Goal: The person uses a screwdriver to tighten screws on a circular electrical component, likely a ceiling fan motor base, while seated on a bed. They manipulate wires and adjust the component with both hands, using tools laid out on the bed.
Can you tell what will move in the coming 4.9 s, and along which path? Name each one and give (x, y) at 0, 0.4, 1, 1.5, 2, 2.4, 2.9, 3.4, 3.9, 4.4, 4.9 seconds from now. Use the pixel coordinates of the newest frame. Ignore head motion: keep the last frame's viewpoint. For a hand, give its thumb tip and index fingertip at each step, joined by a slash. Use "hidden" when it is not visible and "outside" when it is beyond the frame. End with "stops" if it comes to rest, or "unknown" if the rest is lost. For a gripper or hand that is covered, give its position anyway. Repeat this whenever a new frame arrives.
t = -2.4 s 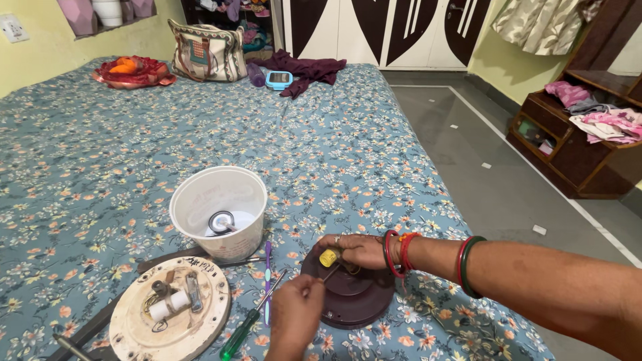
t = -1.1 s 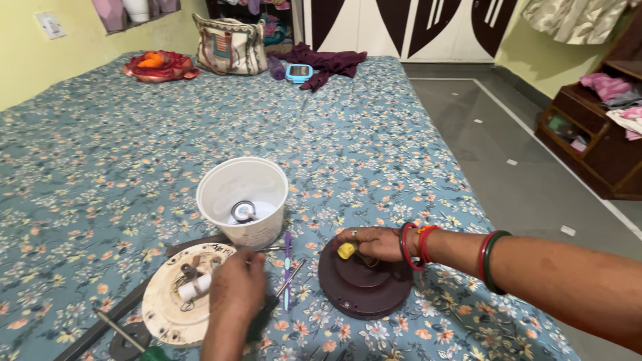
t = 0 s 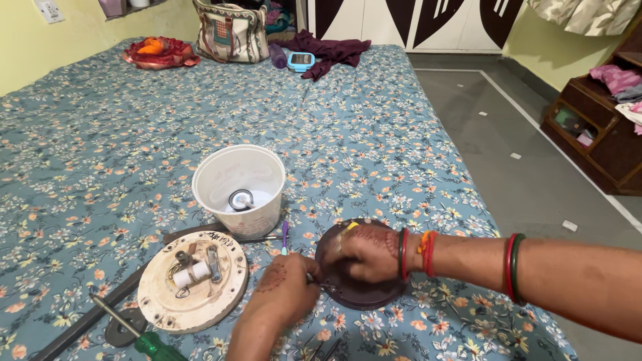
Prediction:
small black-handled screwdriver: (316, 280) (311, 261) (319, 262) (324, 261) (327, 259) (330, 260) (329, 259) (355, 279) (336, 275) (332, 267) (328, 265)
left hand: (314, 289)/(316, 279) (321, 265)/(313, 257) (317, 258)/(318, 246) (324, 256)/(323, 245) (329, 259)/(328, 252) (330, 259)/(330, 246) (342, 251)/(324, 258) (342, 265)/(346, 260) (333, 269)/(335, 259) (339, 253)/(335, 248) (325, 254)/(337, 246)
right hand: (354, 270)/(328, 267) (325, 282)/(326, 280) (341, 283)/(339, 281) (340, 285)/(341, 284) (341, 288)/(349, 281) (339, 282)/(335, 282) (342, 287)/(340, 282) (350, 293)/(341, 282) (401, 285)/(342, 261) (371, 296)/(334, 256) (365, 294)/(339, 257)

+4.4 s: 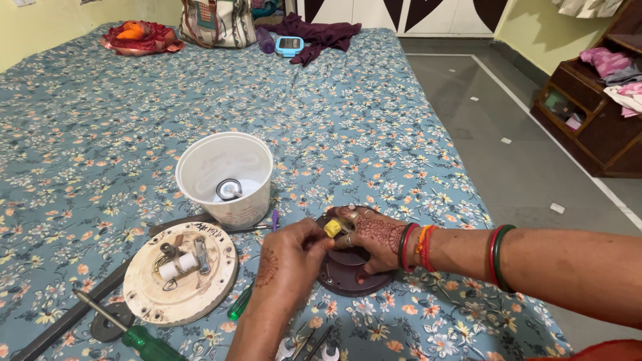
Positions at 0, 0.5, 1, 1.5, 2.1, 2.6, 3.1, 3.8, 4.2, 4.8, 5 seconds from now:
small black-handled screwdriver: (323, 256) (319, 253) (317, 249) (324, 258) (317, 246) (337, 266) (340, 253) hidden hidden hidden hidden
left hand: (330, 241)/(326, 236) (316, 242)/(328, 234) (322, 249)/(324, 240) (315, 242)/(322, 231) (319, 233)/(311, 234) (330, 245)/(347, 238) (339, 240)/(335, 235) (338, 244)/(340, 234) (338, 244)/(328, 244) (337, 239)/(333, 233) (333, 244)/(341, 235)
right hand: (364, 283)/(326, 245) (357, 281)/(331, 245) (359, 275)/(322, 259) (328, 277)/(337, 259) (332, 277)/(349, 258) (344, 272)/(333, 265) (343, 274)/(337, 263) (344, 268)/(332, 262) (341, 269)/(340, 261) (340, 270)/(334, 263) (343, 270)/(335, 264)

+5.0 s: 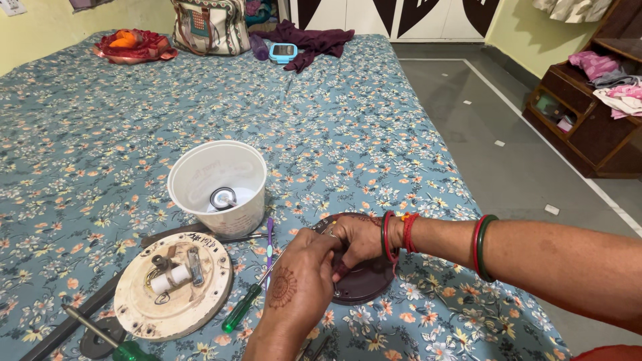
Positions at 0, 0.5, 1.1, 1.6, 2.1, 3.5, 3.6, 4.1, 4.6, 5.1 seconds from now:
left hand: (329, 252)/(337, 243) (328, 248)/(329, 239) (329, 251)/(332, 243) (329, 250)/(330, 241) (334, 255)/(336, 244) (338, 253)/(327, 248) (337, 254)/(336, 244) (335, 255)/(320, 257) (335, 252)/(318, 254) (335, 248)/(315, 238)
right hand: (339, 278)/(332, 272) (340, 277)/(330, 271) (339, 279)/(328, 270) (340, 278)/(329, 271) (341, 281)/(330, 274) (338, 279)/(335, 271) (341, 280)/(329, 272) (339, 279)/(344, 267) (335, 276)/(342, 261) (335, 272)/(342, 262)

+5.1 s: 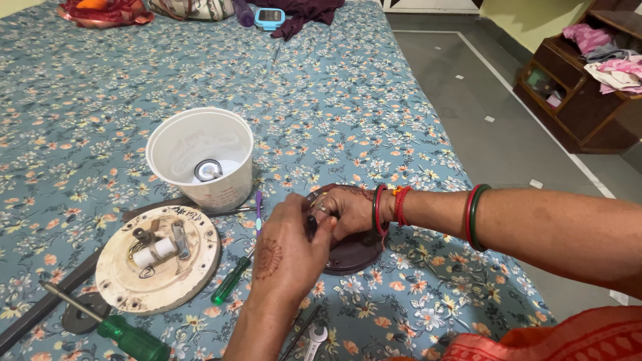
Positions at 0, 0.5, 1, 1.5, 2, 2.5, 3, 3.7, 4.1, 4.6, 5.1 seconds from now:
small black-handled screwdriver: (312, 224) (314, 223) (316, 231) (279, 217) hidden hidden hidden (253, 208) (256, 204) (294, 222) (302, 227)
left hand: (326, 222)/(306, 212) (328, 221)/(305, 208) (318, 227)/(316, 218) (282, 207)/(268, 202) (268, 223)/(272, 228) (303, 246)/(299, 257) (348, 267)/(350, 287) (259, 215)/(260, 208) (265, 198)/(261, 188) (301, 208)/(299, 203) (309, 212)/(306, 206)
right hand: (326, 246)/(333, 235) (330, 245)/(324, 240) (325, 254)/(324, 242) (323, 233)/(300, 215) (374, 190)/(388, 183) (375, 203)/(371, 209) (346, 191)/(331, 190) (312, 216)/(329, 190) (341, 235)/(317, 214) (345, 247)/(309, 215) (342, 250)/(328, 246)

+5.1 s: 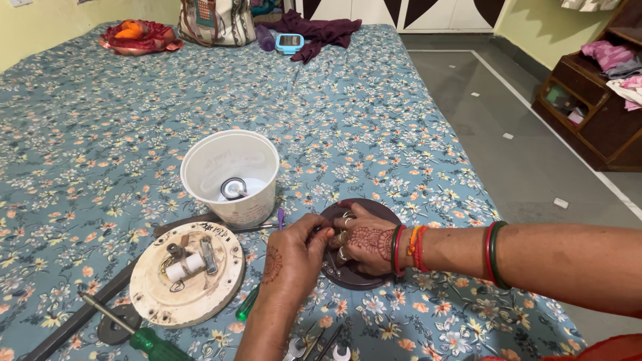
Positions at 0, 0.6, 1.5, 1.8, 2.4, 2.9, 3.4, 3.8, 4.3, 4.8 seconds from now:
left hand: (330, 229)/(327, 223) (334, 231)/(331, 226) (319, 233)/(318, 226) (322, 235)/(320, 229) (322, 241)/(323, 234) (324, 242)/(320, 234) (325, 240)/(335, 230) (335, 232)/(328, 233) (327, 235)/(333, 229) (325, 234)/(323, 233)
right hand: (361, 268)/(347, 263) (351, 269)/(352, 264) (353, 270)/(341, 266) (354, 269)/(342, 265) (351, 271)/(339, 266) (344, 270)/(337, 259) (335, 262)/(343, 251) (335, 256)/(337, 249) (333, 255)/(327, 249) (335, 252)/(324, 246)

